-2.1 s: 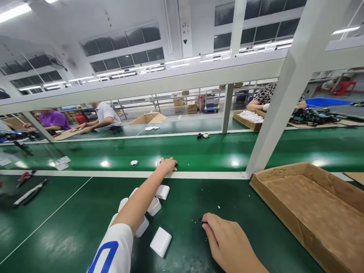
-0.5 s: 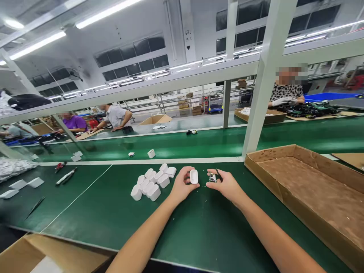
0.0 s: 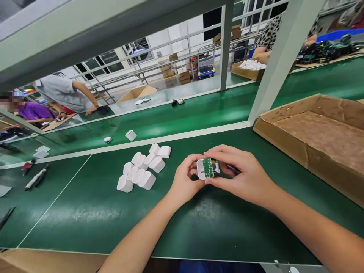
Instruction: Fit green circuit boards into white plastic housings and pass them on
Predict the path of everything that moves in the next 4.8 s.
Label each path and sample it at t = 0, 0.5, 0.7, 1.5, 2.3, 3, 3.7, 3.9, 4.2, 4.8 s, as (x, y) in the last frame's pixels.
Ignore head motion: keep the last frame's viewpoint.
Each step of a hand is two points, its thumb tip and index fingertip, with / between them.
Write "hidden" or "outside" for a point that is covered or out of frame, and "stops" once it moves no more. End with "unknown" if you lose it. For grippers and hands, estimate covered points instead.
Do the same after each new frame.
white plastic housing: (201, 169) (200, 173) (199, 174) (198, 169) (196, 170) (199, 173) (198, 173) (198, 173) (197, 171) (193, 165)
green circuit board: (210, 168) (207, 174) (204, 175) (199, 168) (200, 170) (204, 173) (202, 172) (203, 172) (201, 171) (193, 165)
black tweezers: (232, 169) (222, 179) (218, 181) (224, 164) (240, 167) (233, 171) (241, 170) (240, 171) (234, 171) (237, 150)
left hand: (210, 180)/(205, 160) (208, 180)/(208, 161) (205, 179)/(206, 160) (204, 176)/(200, 162) (197, 175)/(202, 162) (199, 175)/(205, 165) (198, 177)/(203, 166) (198, 176)/(203, 167) (198, 174)/(199, 165) (202, 169)/(196, 164)
right hand: (208, 175)/(199, 159) (207, 177)/(193, 163) (204, 177)/(192, 164) (219, 147)/(209, 163) (209, 161)/(216, 175) (206, 164)/(217, 181) (209, 162)/(217, 177) (209, 163)/(217, 177) (206, 163)/(216, 181) (212, 152)/(220, 164)

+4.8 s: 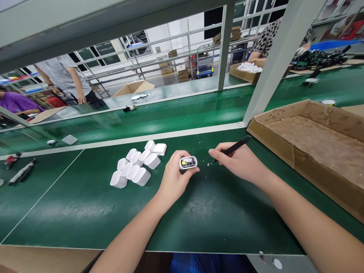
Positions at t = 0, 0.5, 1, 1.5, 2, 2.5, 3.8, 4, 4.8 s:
white plastic housing: (188, 163) (190, 164) (190, 164) (197, 172) (194, 169) (189, 166) (191, 169) (191, 168) (172, 122)
green circuit board: (188, 162) (190, 163) (190, 164) (198, 172) (195, 168) (190, 165) (192, 168) (194, 166) hidden
black tweezers: (231, 149) (220, 156) (220, 155) (226, 158) (230, 155) (197, 165) hidden hidden (194, 172)
left hand: (197, 167)/(191, 161) (197, 167)/(191, 161) (196, 168)/(192, 162) (203, 177)/(200, 169) (200, 173)/(195, 166) (193, 167)/(192, 162) (195, 173)/(194, 167) (195, 173)/(194, 165) (176, 120)/(171, 118)
right hand: (207, 150)/(215, 162) (206, 163)/(208, 165) (202, 157)/(212, 166) (199, 161)/(207, 172) (209, 149)/(211, 158) (208, 168)/(204, 169) (210, 167)/(202, 169) (212, 164)/(205, 164) (204, 174)/(198, 177)

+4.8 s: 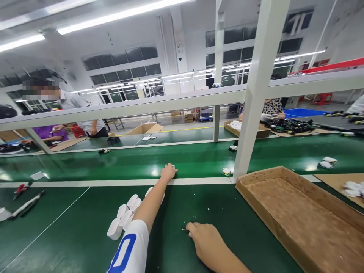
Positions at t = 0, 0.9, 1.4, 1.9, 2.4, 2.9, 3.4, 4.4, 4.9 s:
white plastic housing: (173, 167) (139, 186) stops
black tweezers: (187, 229) hidden hidden hidden (207, 210) (203, 230) (198, 235) (191, 256) (199, 222)
white plastic housing: hidden hidden hidden (178, 215) (182, 223) (185, 233) (184, 236) (183, 243) (188, 235)
green circuit board: (227, 172) (212, 172) (205, 190) (192, 222) (192, 224) (190, 238) (188, 241) (185, 247) (189, 236)
left hand: (176, 168)/(173, 165) (171, 191)/(169, 183) unknown
right hand: (196, 232)/(190, 235) (210, 170)/(216, 171) unknown

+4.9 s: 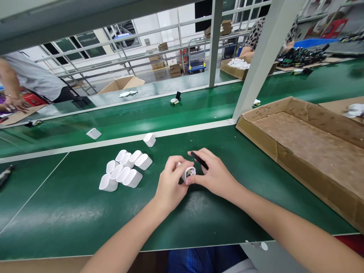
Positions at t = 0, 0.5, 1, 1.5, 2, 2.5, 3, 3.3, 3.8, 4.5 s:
black tweezers: (200, 161) (205, 154) (217, 161) (218, 162) (218, 163) (220, 163) (225, 153) hidden hidden hidden
white plastic housing: (189, 174) (182, 169) (182, 168) (181, 168) (182, 169) (183, 170) (181, 165) (183, 164) (179, 162) (180, 162)
green circuit board: (191, 174) (184, 168) (186, 167) (185, 167) (186, 168) (187, 169) (181, 164) (184, 163) (180, 161) (181, 161)
left hand: (187, 172)/(192, 163) (191, 173)/(185, 160) (188, 173)/(188, 160) (188, 172)/(187, 160) (186, 173)/(188, 160) (188, 174)/(189, 162) (191, 169)/(182, 159) (181, 165)/(185, 160) stops
right hand: (183, 178)/(185, 157) (193, 154)/(202, 165) (194, 164)/(194, 171) (195, 163)/(196, 171) (194, 165)/(196, 174) (196, 163)/(194, 170) (208, 149)/(203, 159) (203, 157)/(190, 149) (206, 160)/(186, 154) (204, 161)/(185, 155)

